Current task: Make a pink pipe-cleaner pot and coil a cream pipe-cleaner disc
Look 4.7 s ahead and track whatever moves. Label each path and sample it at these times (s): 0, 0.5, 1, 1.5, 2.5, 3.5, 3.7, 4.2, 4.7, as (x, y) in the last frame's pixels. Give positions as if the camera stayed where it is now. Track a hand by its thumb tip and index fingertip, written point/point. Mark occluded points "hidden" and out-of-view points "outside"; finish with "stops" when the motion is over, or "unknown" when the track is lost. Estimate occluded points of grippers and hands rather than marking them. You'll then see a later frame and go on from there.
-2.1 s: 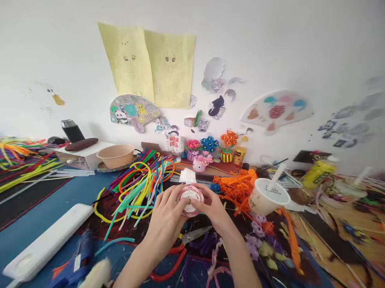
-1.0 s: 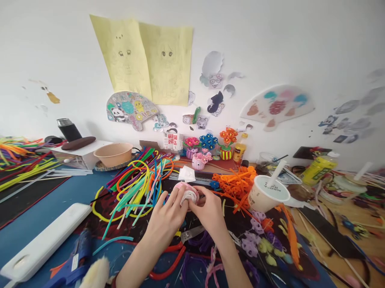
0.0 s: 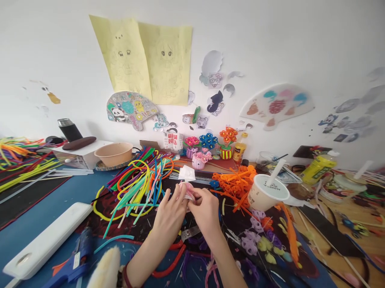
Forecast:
pink pipe-cleaner pot: (188, 193) (189, 193) (188, 194) (194, 195) (194, 198) stops
left hand: (183, 204)/(188, 196) (187, 202)/(189, 198) (184, 203)/(186, 202) (190, 215)/(188, 202) (182, 206)/(189, 207) (184, 205)/(193, 197) (182, 191)/(184, 180) (188, 191)/(191, 184) (190, 191)/(193, 184)
right hand: (193, 202)/(186, 189) (195, 202)/(189, 191) (197, 210)/(190, 181) (183, 207)/(192, 184) (182, 210)/(190, 187) (192, 200)/(191, 182) (193, 202)/(192, 182) (193, 204)/(190, 184) (195, 196)/(190, 184)

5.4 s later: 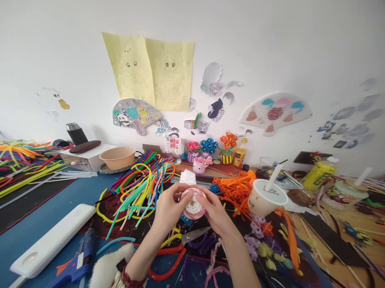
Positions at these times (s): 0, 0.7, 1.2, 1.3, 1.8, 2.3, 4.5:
pink pipe-cleaner pot: (194, 203) (193, 199) (192, 198) (191, 197) (190, 190) (188, 190) (200, 198)
left hand: (194, 192)/(193, 190) (192, 197)/(193, 186) (182, 202)/(189, 200) (179, 203)/(188, 198) (198, 216)/(205, 233) (199, 208)/(204, 220) (199, 237)/(211, 255)
right hand: (197, 194)/(191, 187) (196, 199)/(191, 186) (193, 202)/(193, 182) (194, 199)/(195, 180) (194, 199)/(202, 177) (189, 210)/(197, 181) (211, 188)/(198, 181)

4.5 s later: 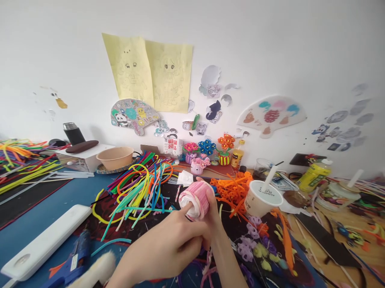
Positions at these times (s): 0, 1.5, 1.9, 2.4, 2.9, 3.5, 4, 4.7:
left hand: (195, 237)/(206, 255) (201, 203)/(191, 183) (199, 195)/(192, 182) (194, 193)/(193, 185) (192, 199)/(193, 186) (198, 204)/(195, 187) (195, 199)/(194, 187) (190, 196)/(194, 186)
right hand: (208, 189)/(195, 182) (200, 187)/(189, 189) (199, 187)/(190, 189) (197, 189)/(192, 190) (198, 190)/(194, 190) (196, 190)/(189, 191) (197, 191)/(189, 192) (199, 190)/(194, 191)

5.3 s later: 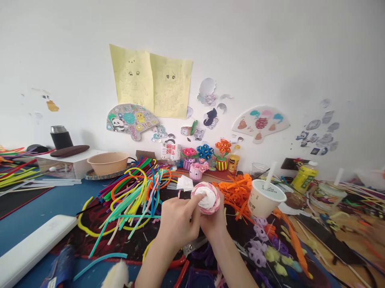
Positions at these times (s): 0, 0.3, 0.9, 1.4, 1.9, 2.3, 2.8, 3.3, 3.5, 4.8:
pink pipe-cleaner pot: (206, 198) (206, 198) (203, 199) (199, 201) (197, 198) (197, 199) (195, 200) (194, 196) (195, 194) (175, 185)
left hand: (195, 206)/(204, 199) (196, 209)/(206, 204) (193, 209)/(199, 211) (191, 210)/(196, 215) (196, 196)/(191, 183) (198, 199)/(191, 182) (189, 188)/(185, 185) (184, 188)/(183, 185) (185, 186)/(185, 183) (168, 176)/(171, 175)
right hand: (214, 187)/(205, 187) (214, 187)/(206, 190) (212, 187)/(203, 187) (208, 187)/(200, 190) (205, 189)/(197, 189) (205, 188)/(196, 188) (202, 191)/(194, 189) (201, 187)/(191, 183) (203, 187)/(191, 188) (184, 199)/(184, 205)

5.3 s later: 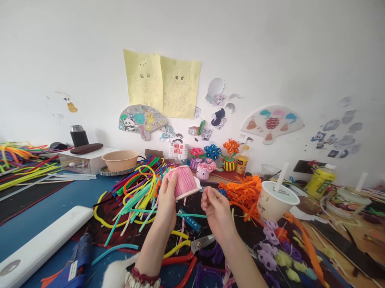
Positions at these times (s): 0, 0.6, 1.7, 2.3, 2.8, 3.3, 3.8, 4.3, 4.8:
pink pipe-cleaner pot: (183, 182) (177, 182) (206, 191) (267, 208) (222, 198) (210, 198) stops
folded white tissue: (197, 183) (197, 183) (197, 183) (197, 183) (197, 183) (203, 180) (207, 178) (211, 188) (216, 192)
left hand: (177, 172)/(179, 171) (167, 170)/(177, 169) (194, 180)/(196, 181) (184, 223)/(188, 227) (185, 172)/(183, 171) unknown
right hand: (206, 188)/(203, 193) (193, 196)/(193, 199) (197, 205)/(206, 177) (275, 196)/(250, 189) (217, 201)/(223, 189) (206, 208)/(210, 191) (217, 186)/(220, 179) (216, 189)/(207, 196) (228, 186)/(214, 190)

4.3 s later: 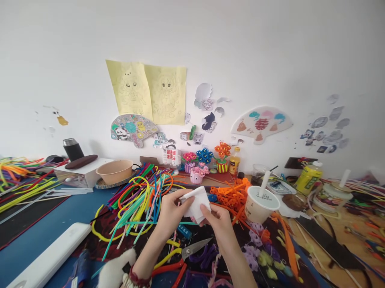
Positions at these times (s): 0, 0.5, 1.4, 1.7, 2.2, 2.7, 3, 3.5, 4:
folded white tissue: (197, 203) (202, 206) (199, 207) (198, 208) (199, 213) (203, 215) (201, 207) (200, 207) (197, 207)
left hand: (193, 197)/(197, 196) (189, 208)/(209, 206) (190, 199)/(194, 195) (196, 205)/(198, 202) (191, 210)/(204, 210) (191, 214)/(210, 213) (195, 206)/(200, 204) (195, 207)/(191, 192) (196, 205)/(194, 199)
right hand: (201, 204)/(194, 210) (212, 200)/(202, 202) (203, 208)/(203, 195) (203, 208)/(203, 196) (202, 210)/(199, 210) (204, 209)/(200, 209) (206, 204)/(200, 204) (205, 206)/(201, 207) (200, 209)/(198, 212)

